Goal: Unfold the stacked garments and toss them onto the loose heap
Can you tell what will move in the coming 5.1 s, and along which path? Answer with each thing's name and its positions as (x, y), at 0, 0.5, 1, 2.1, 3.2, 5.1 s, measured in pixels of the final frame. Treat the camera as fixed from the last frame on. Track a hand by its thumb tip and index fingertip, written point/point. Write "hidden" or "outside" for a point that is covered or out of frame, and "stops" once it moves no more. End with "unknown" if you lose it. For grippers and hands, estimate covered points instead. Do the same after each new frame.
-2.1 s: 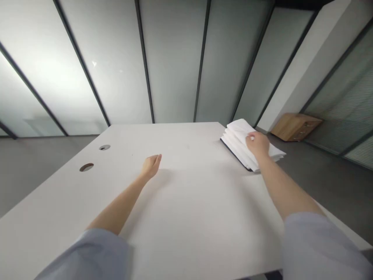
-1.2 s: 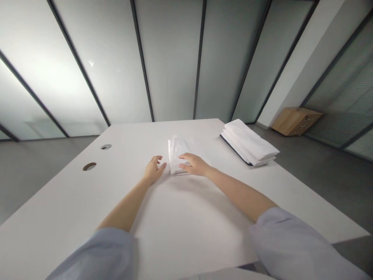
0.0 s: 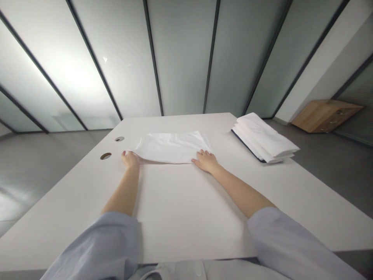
white shirt: (172, 148) (178, 156) (180, 156) (177, 146) (174, 165) hidden
left hand: (132, 151)/(130, 145) (176, 161)/(169, 155) (178, 164)/(171, 151) (129, 151)/(133, 149) (163, 163)/(170, 159) unknown
right hand: (192, 161)/(197, 155) (206, 151)/(206, 148) (210, 148)/(208, 146) (211, 147)/(216, 148) (198, 151)/(195, 151) (202, 153)/(201, 156)

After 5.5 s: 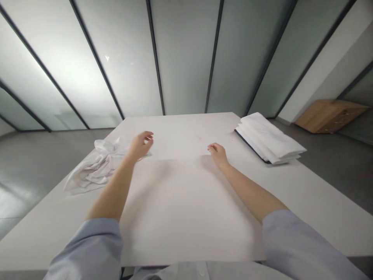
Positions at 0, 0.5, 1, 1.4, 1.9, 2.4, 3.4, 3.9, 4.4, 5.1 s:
white shirt: (271, 136) (267, 134) (235, 127) (190, 150) (191, 149) (185, 155) (193, 163) (191, 163) (192, 154) (193, 164)
left hand: (151, 142)/(154, 137) (180, 160)/(182, 158) (181, 158)/(181, 152) (189, 168)/(185, 156) (183, 163)/(181, 160) (161, 146)/(152, 142) (184, 165)/(189, 155) (173, 158)/(174, 157) unknown
right hand: (209, 146)/(208, 149) (283, 128)/(282, 135) (227, 133)/(226, 131) (201, 151)/(200, 149) (216, 146)/(214, 149) (201, 157)/(200, 153) (187, 169)/(185, 171) (203, 152)/(201, 153) (218, 144)/(222, 145) (210, 146)/(207, 149)

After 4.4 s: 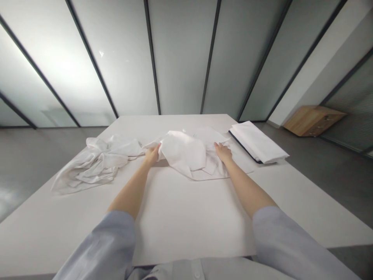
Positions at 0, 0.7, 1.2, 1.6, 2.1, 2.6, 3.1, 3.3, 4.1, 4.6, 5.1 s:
white shirt: (188, 154) (188, 164) (169, 144) (100, 141) (100, 156) stops
white shirt: (259, 141) (259, 141) (259, 141) (259, 141) (259, 141) (259, 141) (255, 140) (246, 132) (199, 151) (193, 153) (185, 158)
right hand: (213, 145)/(216, 145) (206, 146)/(203, 149) (221, 146)/(219, 147) (219, 147)/(217, 148) (219, 147)/(217, 148) (235, 140)/(234, 140) (268, 147)/(274, 149) (250, 137)/(250, 134) (187, 165)/(189, 159) (215, 146)/(213, 151) (199, 159)/(199, 153)

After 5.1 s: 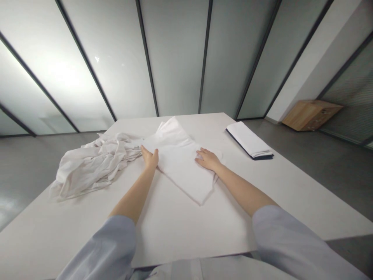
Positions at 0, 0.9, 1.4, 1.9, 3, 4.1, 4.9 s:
white shirt: (182, 159) (187, 166) (185, 165) (181, 155) (188, 167) (101, 153) (98, 155)
right hand: (197, 158)/(197, 152) (186, 167)/(184, 169) (202, 152)/(197, 150) (205, 150)/(206, 150) (190, 163)/(193, 166) (210, 150)/(209, 154) (251, 139)/(252, 139)

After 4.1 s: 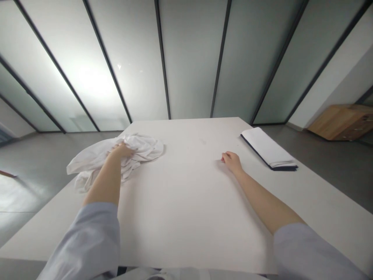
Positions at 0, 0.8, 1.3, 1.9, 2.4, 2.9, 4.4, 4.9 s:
white shirt: (268, 147) (263, 143) (250, 136) (199, 152) (197, 157) (186, 154) (201, 158) (199, 159)
left hand: (134, 151)/(123, 142) (180, 163)/(180, 159) (180, 163)/(180, 159) (192, 170)/(190, 163) (186, 161)/(187, 162) unknown
right hand: (223, 155)/(222, 160) (271, 147)/(272, 147) (243, 143)/(242, 141) (205, 164)/(205, 162) (204, 160)/(199, 158) (200, 168)/(199, 162) (228, 158)/(227, 155) (227, 158)/(227, 155)

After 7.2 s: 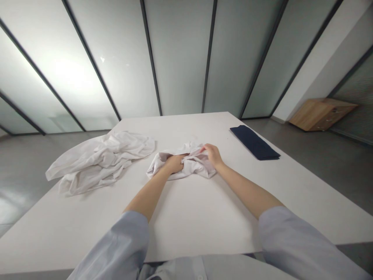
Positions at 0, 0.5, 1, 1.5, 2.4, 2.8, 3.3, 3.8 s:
white shirt: (184, 162) (121, 110) (110, 148) (106, 150) stops
navy blue garment: (255, 143) (255, 143) (255, 143) (255, 143) (240, 142) (201, 148) (185, 153) hidden
left hand: (184, 164)/(190, 155) (119, 115)/(113, 105) (118, 147)/(108, 146) (178, 159)/(175, 151) (180, 162)/(178, 155) (185, 166)/(182, 152) (173, 148)/(179, 151) unknown
right hand: (205, 147)/(201, 155) (216, 145)/(214, 150) (213, 146)/(213, 151) (216, 145)/(215, 149) (241, 150)/(245, 149) (203, 155)/(206, 160) (208, 148)/(207, 153) (196, 167)/(191, 156)

